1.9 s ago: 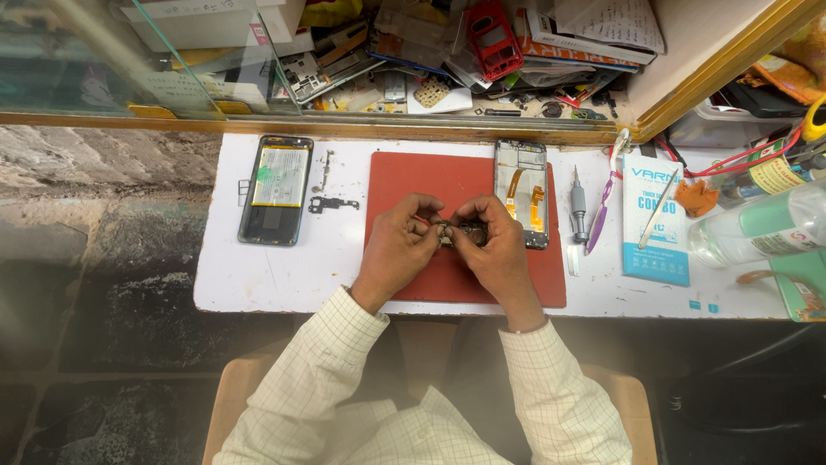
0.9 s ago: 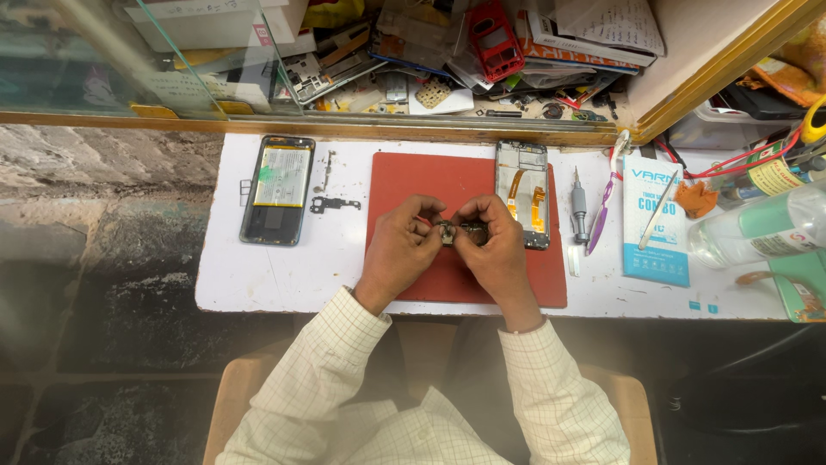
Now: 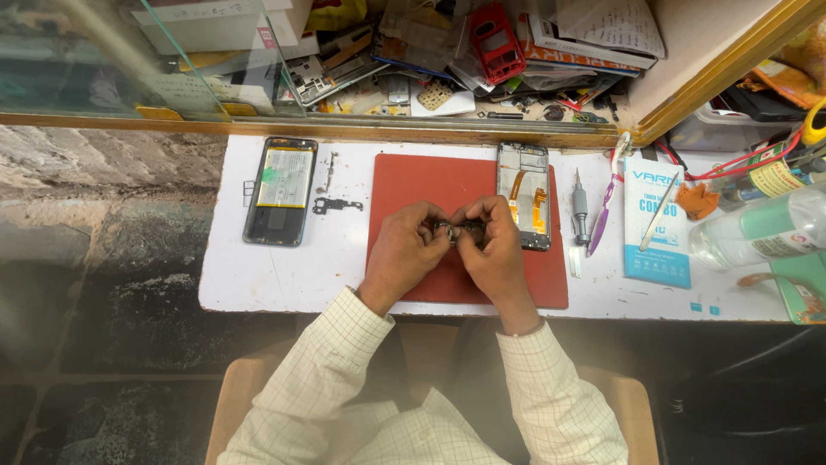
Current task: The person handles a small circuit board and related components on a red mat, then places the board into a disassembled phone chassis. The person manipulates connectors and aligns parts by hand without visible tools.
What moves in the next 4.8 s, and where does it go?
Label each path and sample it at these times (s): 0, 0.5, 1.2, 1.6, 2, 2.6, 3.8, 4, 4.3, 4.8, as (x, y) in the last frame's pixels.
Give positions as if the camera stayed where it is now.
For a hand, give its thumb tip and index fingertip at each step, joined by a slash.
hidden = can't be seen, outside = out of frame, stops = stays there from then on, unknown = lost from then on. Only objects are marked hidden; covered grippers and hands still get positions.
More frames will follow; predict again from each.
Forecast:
small circuit board: (461, 232) (461, 232) (461, 233) (456, 207) (452, 215) (452, 238) (446, 257) (445, 259) (446, 254) (448, 253)
left hand: (447, 231)/(442, 225) (447, 231)/(441, 226) (439, 224)/(436, 218) (434, 213)/(433, 211) (436, 237)/(441, 236) (442, 246)/(471, 210) (450, 287)/(444, 248) (449, 284)/(443, 247) (443, 272)/(444, 243) (448, 260)/(451, 249)
right hand: (458, 230)/(471, 215) (460, 231)/(471, 212) (460, 226)/(477, 205) (476, 219)/(486, 209) (450, 251)/(448, 233) (474, 266)/(461, 261) (470, 261)/(473, 243) (464, 261)/(465, 252) (485, 254)/(482, 247) (475, 261)/(483, 246)

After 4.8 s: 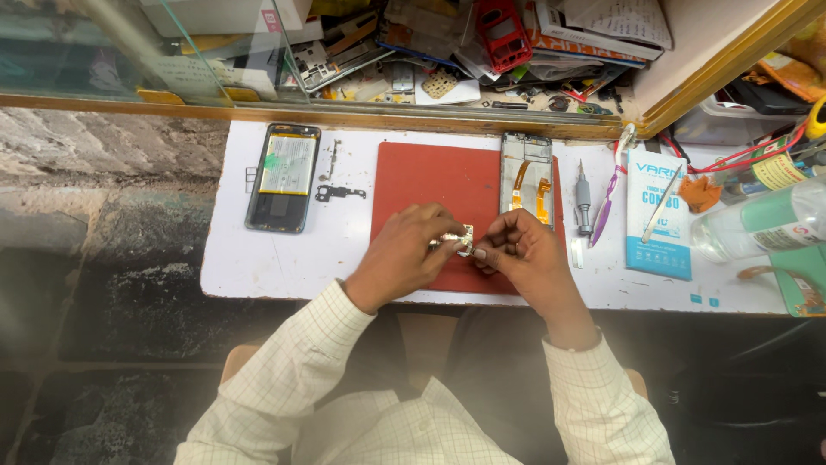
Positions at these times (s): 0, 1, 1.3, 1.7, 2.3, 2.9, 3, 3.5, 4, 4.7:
left hand: (456, 247)/(459, 236) (464, 244)/(458, 237) (462, 241)/(458, 233) (454, 245)/(454, 229) (436, 263)/(447, 245) (437, 268)/(452, 245) (440, 270)/(453, 244) (440, 272)/(450, 244) (441, 284)/(451, 242) (433, 280)/(448, 237)
right hand: (482, 249)/(490, 235) (475, 258)/(474, 244) (477, 255)/(474, 244) (473, 258)/(473, 250) (472, 254)/(469, 242) (471, 256)/(468, 243) (472, 255)/(469, 243) (471, 256)/(469, 246) (472, 255)/(468, 242) (475, 268)/(467, 250)

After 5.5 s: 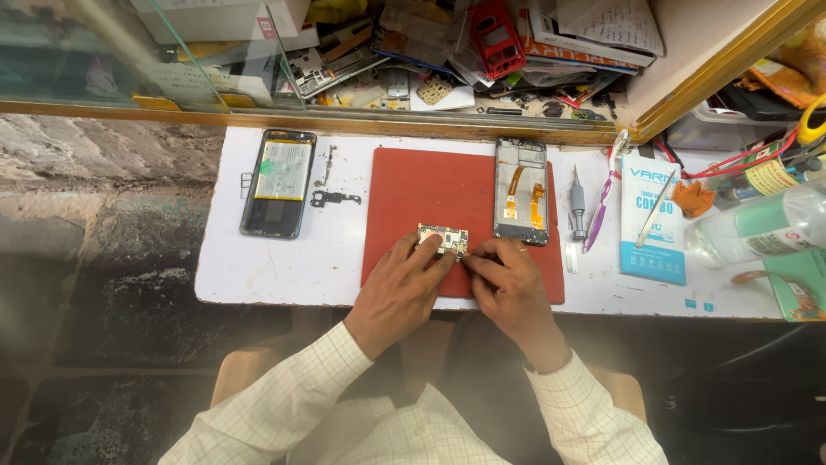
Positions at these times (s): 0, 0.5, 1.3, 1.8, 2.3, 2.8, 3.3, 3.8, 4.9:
small circuit board: (443, 239) (444, 242) (442, 243) (465, 200) (459, 202) (457, 201) (457, 195) (459, 209) (460, 213)
left hand: (432, 281)/(448, 251) (432, 282)/(450, 253) (433, 258)/(455, 200) (425, 182)/(437, 162) (451, 180)/(455, 187) (450, 196)/(451, 185) (453, 197)/(455, 187) (457, 211)/(461, 203) (454, 214)/(458, 207)
right hand: (475, 270)/(466, 257) (480, 265)/(471, 253) (460, 234)/(457, 212) (474, 200)/(479, 169) (459, 207)/(482, 177) (461, 208)/(485, 178) (471, 209)/(477, 201) (473, 209)/(476, 206) (482, 208)/(486, 205)

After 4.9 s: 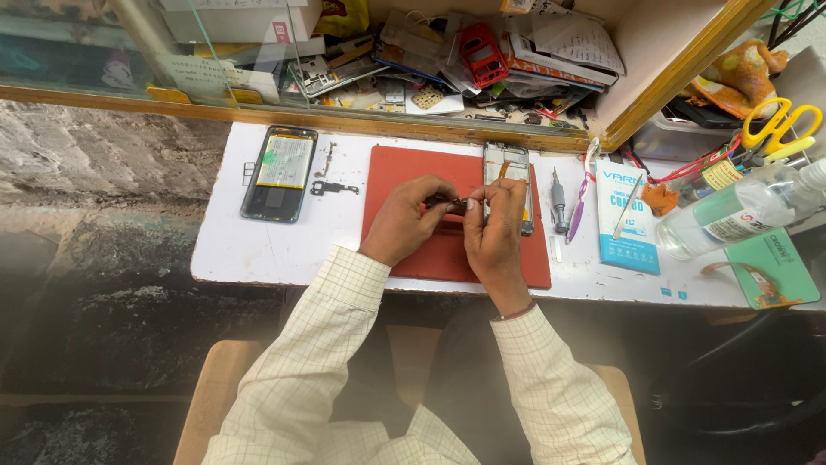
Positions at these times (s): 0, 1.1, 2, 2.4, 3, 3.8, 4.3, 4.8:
small circuit board: (453, 204) (454, 206) (457, 207) (459, 201) (457, 199) (541, 221) (576, 238) (521, 227)
left hand: (448, 205)/(451, 199) (447, 205)/(452, 197) (444, 203)/(446, 201) (443, 198)/(445, 193) (448, 193)/(447, 187) (456, 187)/(444, 173) (519, 122)/(480, 144) (512, 144)/(486, 136)
right hand: (473, 200)/(476, 198) (464, 202)/(464, 200) (457, 207)/(459, 199) (467, 202)/(470, 183) (468, 202)/(470, 182) (565, 235)/(590, 211) (602, 250)/(624, 229) (545, 236)/(565, 211)

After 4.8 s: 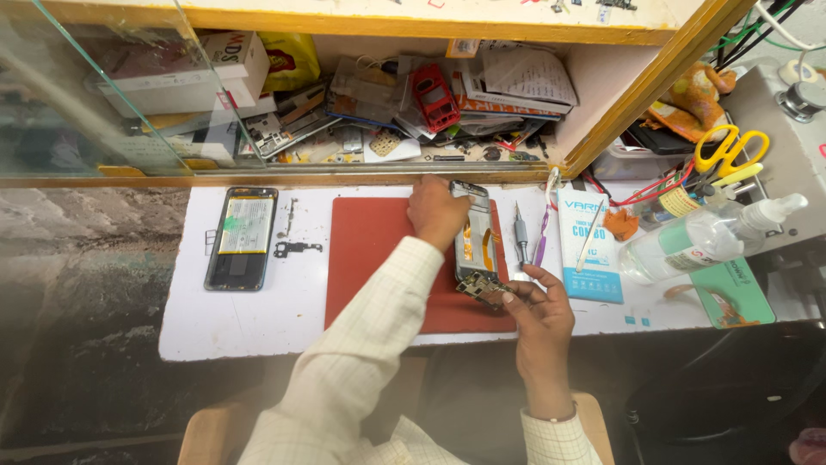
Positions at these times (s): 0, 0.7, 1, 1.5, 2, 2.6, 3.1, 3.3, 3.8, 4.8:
small circuit board: (483, 288) (441, 188) (435, 179) (430, 171) (427, 177) stops
phone chassis with orange flex cables: (474, 234) (428, 241) (426, 231) stops
left hand: (471, 197)/(446, 189) (420, 211)/(418, 185) (419, 201)/(421, 170) (420, 212)/(415, 158) (420, 210)/(414, 158) (419, 210)/(415, 159) (419, 209)/(414, 159) (419, 208)/(415, 160) (407, 187)/(416, 162) (397, 181)/(414, 162)
right hand: (506, 298)/(525, 269) (473, 187)/(488, 151) (462, 175)/(477, 140) (458, 171)/(477, 134) (451, 175)/(465, 130) (451, 179)/(468, 130) (451, 177)/(471, 128) (449, 180)/(466, 131) (449, 178)/(455, 143) (452, 179)/(447, 165)

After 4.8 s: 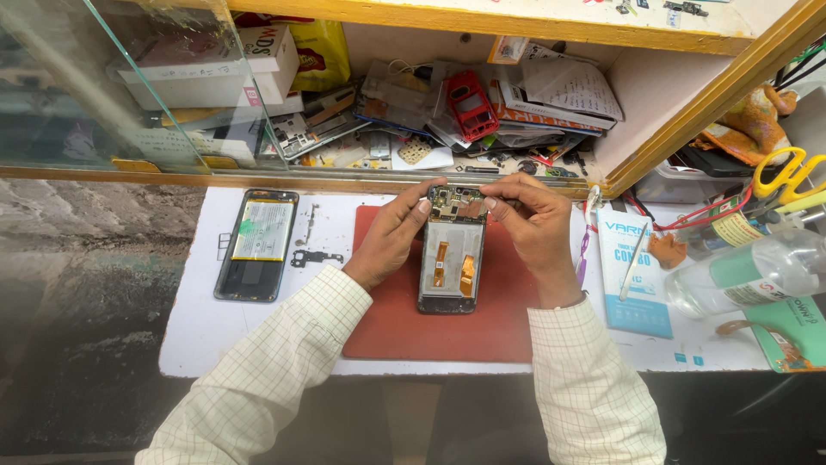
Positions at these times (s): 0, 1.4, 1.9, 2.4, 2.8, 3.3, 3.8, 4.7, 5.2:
left hand: (427, 204)/(445, 183) (430, 202)/(446, 189) (430, 202)/(444, 194) (430, 202)/(445, 195) (430, 203)/(444, 194) (438, 208)/(442, 200) (439, 209)/(442, 200) (437, 210)/(439, 198) (443, 215)/(448, 196)
right hand: (487, 204)/(483, 190) (472, 207)/(473, 188) (474, 209)/(473, 190) (474, 210)/(477, 186) (474, 206)/(476, 183) (482, 195)/(478, 182) (465, 202)/(465, 191) (468, 214)/(461, 193) (477, 199)/(471, 192)

